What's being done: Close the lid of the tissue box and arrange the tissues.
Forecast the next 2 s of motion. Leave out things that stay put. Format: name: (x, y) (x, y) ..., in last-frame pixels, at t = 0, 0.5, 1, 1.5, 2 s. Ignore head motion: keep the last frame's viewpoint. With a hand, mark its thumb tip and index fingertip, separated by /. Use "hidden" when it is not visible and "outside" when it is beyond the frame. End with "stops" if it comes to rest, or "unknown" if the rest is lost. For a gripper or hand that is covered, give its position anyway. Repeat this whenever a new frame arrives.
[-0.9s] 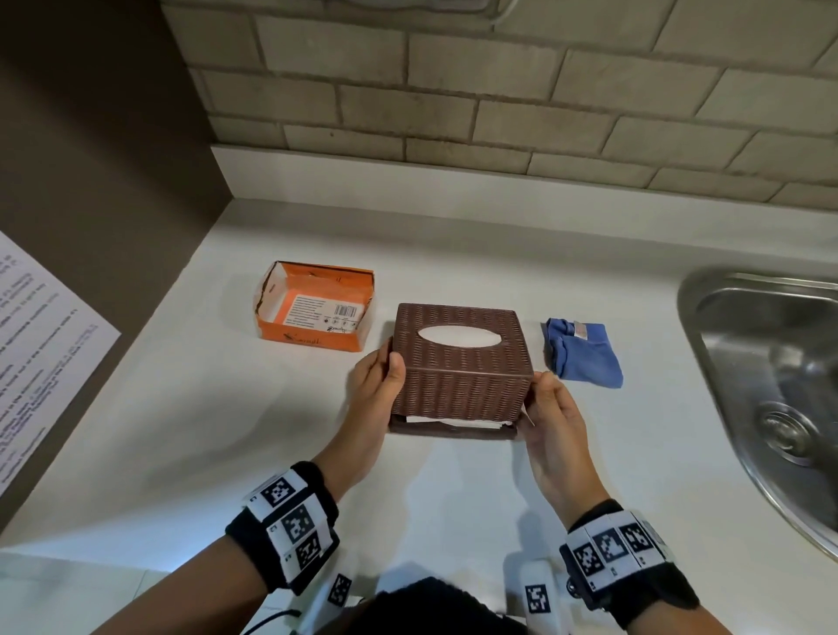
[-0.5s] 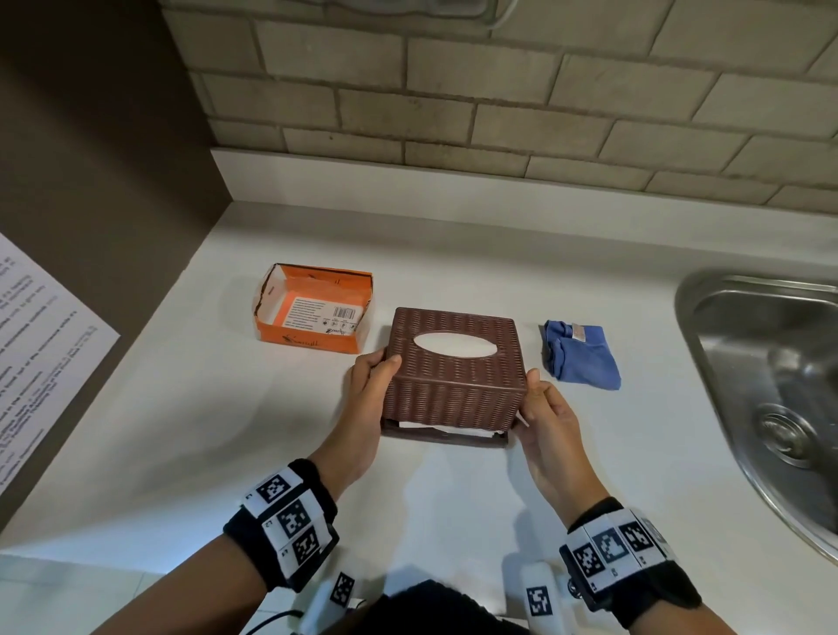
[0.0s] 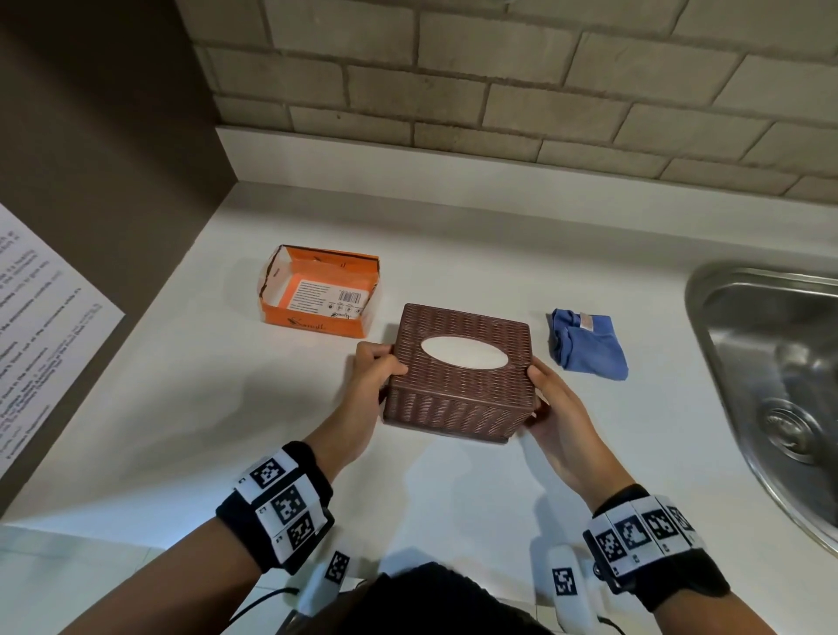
brown woven tissue box: (462, 371) (460, 375) (468, 349) (469, 340) (468, 342)
left hand: (402, 362)/(397, 356) (399, 350)/(392, 363) (422, 316)/(417, 294) (419, 302)/(417, 287) unknown
right hand: (528, 369)/(510, 351) (525, 375)/(512, 350) (520, 330)/(515, 306) (523, 322)/(511, 300) unknown

